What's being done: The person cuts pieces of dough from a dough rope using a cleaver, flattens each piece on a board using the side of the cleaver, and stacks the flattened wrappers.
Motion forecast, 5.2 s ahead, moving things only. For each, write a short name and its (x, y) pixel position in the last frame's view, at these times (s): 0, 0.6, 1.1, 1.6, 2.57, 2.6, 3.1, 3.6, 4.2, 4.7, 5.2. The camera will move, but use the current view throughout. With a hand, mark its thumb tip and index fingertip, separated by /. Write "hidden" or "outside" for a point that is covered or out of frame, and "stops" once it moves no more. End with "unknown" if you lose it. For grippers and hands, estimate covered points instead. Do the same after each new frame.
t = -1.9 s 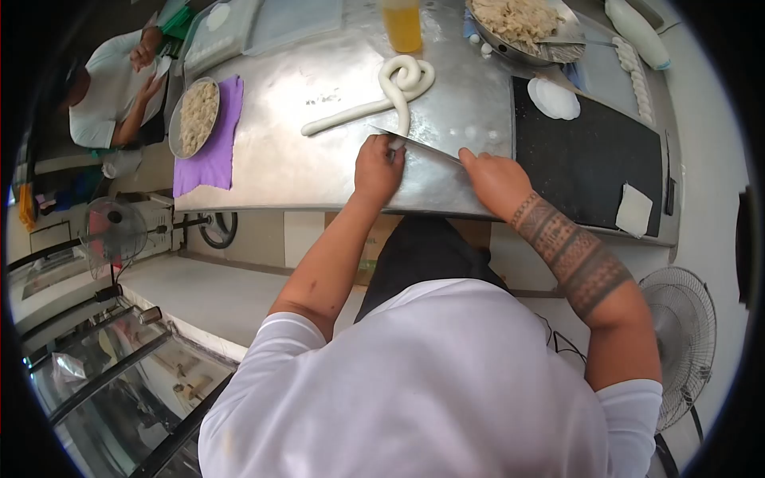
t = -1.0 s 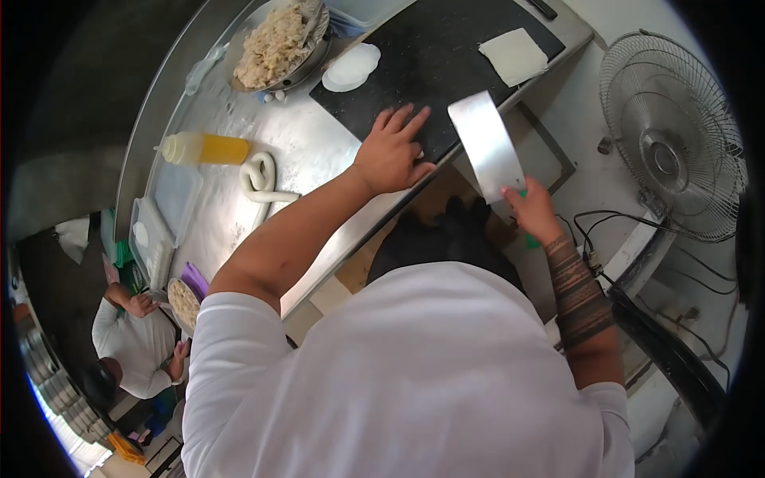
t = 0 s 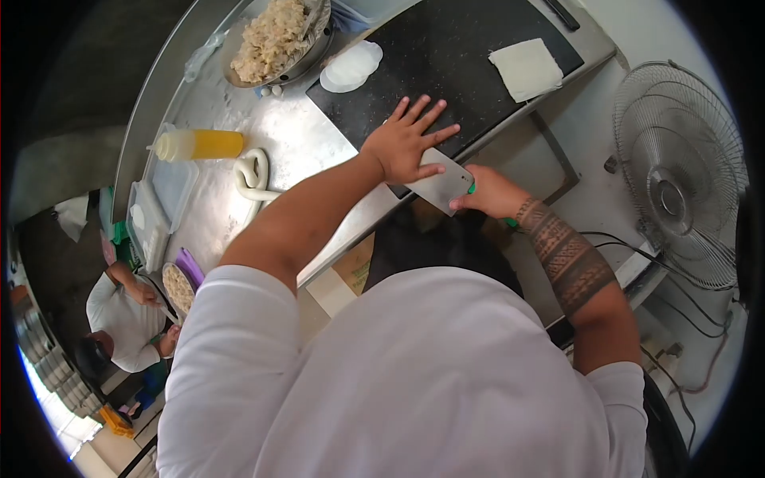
cleaver with green handle: (440, 182) (449, 149) (461, 159) (465, 168) (454, 104) (453, 108) (495, 140) (435, 166) (476, 168) (373, 168) (279, 232)
dough piece / round wrapper: hidden (400, 148) (400, 148) (400, 148) (400, 148) (400, 148) (406, 160) (394, 137) (343, 70) stops
left hand: (439, 168)/(457, 125) (448, 128)/(460, 86) (464, 145)/(484, 101) (469, 157)/(493, 115) (437, 61)/(428, 35) (428, 56)/(423, 40) (397, 145)/(394, 132) (379, 136)/(380, 104) (328, 83)/(323, 62) (293, 196)/(272, 209) (276, 239)/(266, 238)
right hand: (456, 205)/(461, 180) (458, 177)/(474, 146) (463, 183)/(478, 158) (465, 194)/(480, 173) (474, 127)/(489, 108) (475, 130)/(490, 112) (518, 181)/(528, 162) (464, 200)/(475, 179) (494, 211)/(504, 196) (410, 203)/(413, 186) (316, 233)/(314, 227)

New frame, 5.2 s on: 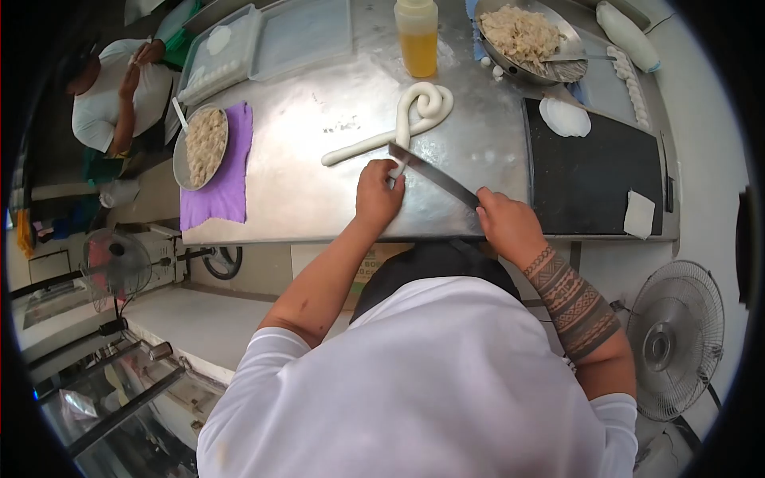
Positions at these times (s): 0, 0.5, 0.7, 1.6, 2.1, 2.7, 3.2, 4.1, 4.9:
cleaver with green handle: (440, 179) (435, 180) (440, 185) (572, 270) (667, 230) (564, 238) (571, 248) (595, 219) (566, 253)
long dough rope: (409, 122) (411, 118) (411, 116) (469, 111) stops
dough piece / round wrapper: hidden (394, 170) (399, 169) (591, 226) hidden hidden hidden (628, 219) (628, 219)
left hand: (400, 179)/(393, 169) (398, 181)/(394, 170) (397, 178)/(396, 167) (553, 216)/(560, 211) (587, 257)/(608, 227) (572, 225)/(600, 210) (584, 236)/(606, 217) (602, 211)/(634, 199) (581, 246)/(613, 238)
right hand: (483, 210)/(486, 204) (486, 205)/(479, 196) (483, 206)/(481, 198) (560, 296)/(556, 297) (653, 242)/(645, 245) (564, 260)/(570, 244) (572, 268)/(579, 255) (589, 236)/(599, 228) (564, 265)/(573, 254)

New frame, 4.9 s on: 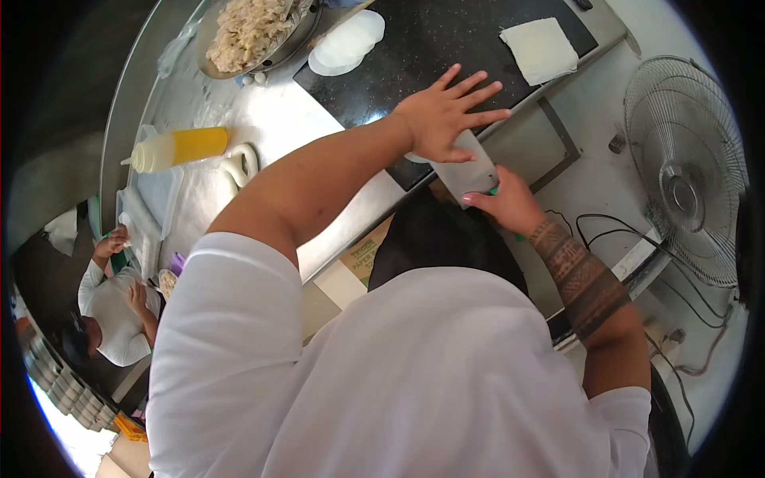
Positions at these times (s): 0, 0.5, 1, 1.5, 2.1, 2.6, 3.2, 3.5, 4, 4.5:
cleaver with green handle: (466, 173) (459, 151) (461, 81) (504, 128) (453, 155) (457, 173) (308, 172) (352, 170) (313, 235) (306, 251)
long dough rope: (239, 168) (239, 168) (239, 168) (239, 168) (239, 168) (239, 168) (231, 198) (254, 179) (258, 178) (261, 162)
dough piece / round wrapper: (416, 157) (416, 157) (416, 157) (409, 148) (411, 39) (367, 28) stops
left hand: (473, 157)/(509, 116) (462, 128)/(494, 83) (441, 29)/(430, 2) (406, 115)/(399, 101) (394, 19)/(382, 1) (295, 78)/(290, 71) (252, 202)/(246, 207) (296, 236)/(280, 228) (313, 253)/(296, 247) (293, 256)/(282, 253)
right hand: (468, 193)/(479, 165) (461, 180)/(471, 154) (482, 111)/(500, 92) (527, 171)/(539, 153) (476, 203)/(490, 186) (476, 220)/(489, 202) (350, 208)/(360, 188) (388, 204)/(394, 183) (364, 243)/(362, 233) (356, 255)/(355, 249)

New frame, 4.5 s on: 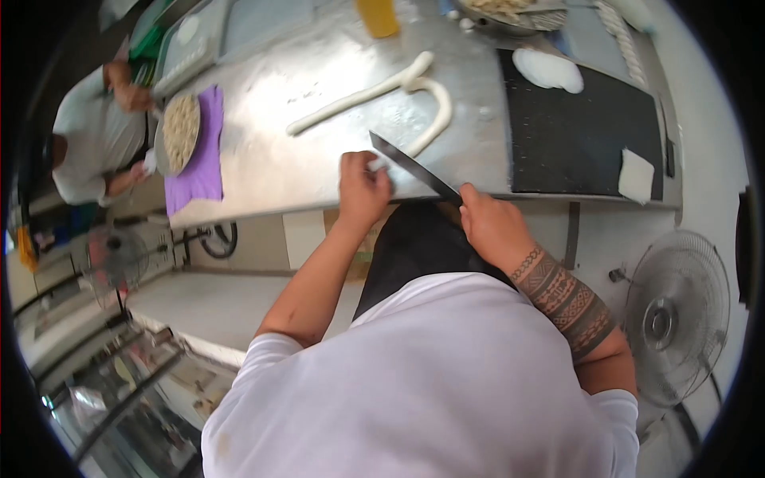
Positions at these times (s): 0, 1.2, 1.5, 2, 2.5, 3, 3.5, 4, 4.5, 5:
cleaver with green handle: (418, 171) (634, 187) (592, 197) (550, 226) (577, 179) (581, 179) (583, 184) (583, 200) (569, 207) (588, 180)
dough piece / round wrapper: (378, 165) (538, 167) (572, 170) stops
left hand: (381, 168)/(374, 157) (579, 226)/(605, 195) (603, 164)/(602, 118) (566, 217)/(593, 196) (581, 169)/(612, 161) (589, 172)/(621, 160) (590, 175)/(621, 166) (593, 190)/(624, 182) (584, 197)/(614, 190) (591, 123)/(587, 116)
right hand: (468, 208)/(469, 203) (624, 203)/(616, 209) (584, 234)/(590, 224) (549, 250)/(557, 232) (569, 203)/(580, 194) (574, 202)/(588, 194) (575, 205)/(587, 195) (579, 216)/(589, 208) (566, 224)/(572, 215) (590, 213)/(600, 203)

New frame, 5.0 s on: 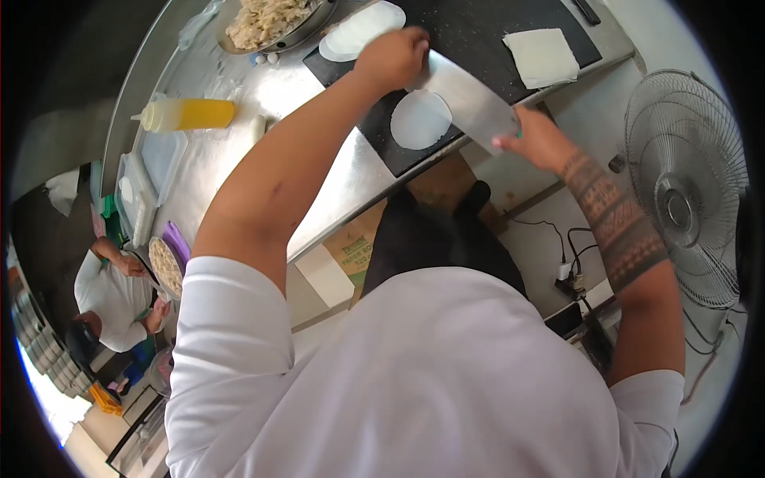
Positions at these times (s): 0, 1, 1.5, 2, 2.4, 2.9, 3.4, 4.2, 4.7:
cleaver with green handle: (475, 105) (427, 146) (452, 161) (334, 168) (304, 219) (355, 162) (491, 165) (499, 107) (468, 183)
long dough rope: (258, 128) (258, 128) (258, 128) (258, 128) (261, 146) stops
dough piece / round wrapper: (421, 119) (414, 57) (362, 29) stops
dough piece / round wrapper: hidden hidden hidden hidden hidden (295, 191) (411, 139) (417, 133) (417, 133)
left hand: (429, 46)/(427, 40) (407, 45)/(401, 22) (336, 20)/(328, 9) (308, 219)/(279, 214) (300, 217)/(286, 215) (297, 197)/(287, 185) (406, 153)/(406, 140) (455, 89)/(435, 46) (466, 166)/(487, 120)
right hand: (497, 140)/(511, 117) (448, 190)/(466, 177) (466, 207)/(481, 195) (385, 196)/(381, 176) (348, 221)/(341, 216) (399, 201)/(409, 174) (494, 205)/(499, 204) (509, 156)/(520, 146) (473, 207)/(483, 182)

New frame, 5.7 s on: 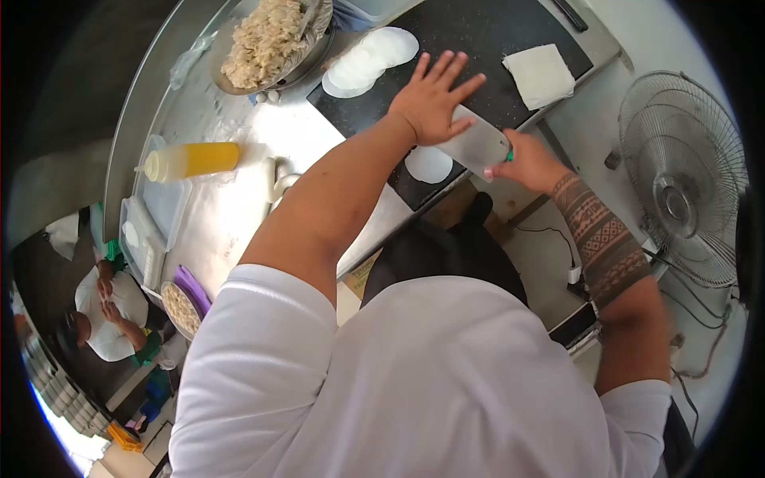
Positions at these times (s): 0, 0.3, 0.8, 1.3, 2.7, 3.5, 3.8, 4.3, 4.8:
cleaver with green handle: (476, 143) (479, 124) (492, 150) (495, 158) (476, 197) (482, 155) (468, 175) (480, 141) (486, 124)
left hand: (474, 118)/(486, 74) (401, 98)/(404, 79) (412, 155)/(409, 142) (407, 147)/(399, 152) (480, 181)/(503, 135) (486, 143)/(514, 100) (468, 161)/(503, 120) (483, 118)/(510, 79) (484, 93)/(497, 58)
right hand: (489, 172)/(500, 145) (498, 164)/(509, 153) (513, 187)/(523, 174) (513, 196)/(519, 185) (483, 223)/(494, 196) (487, 185)/(502, 159) (472, 209)/(486, 181) (484, 172)/(497, 147) (499, 152)/(513, 124)

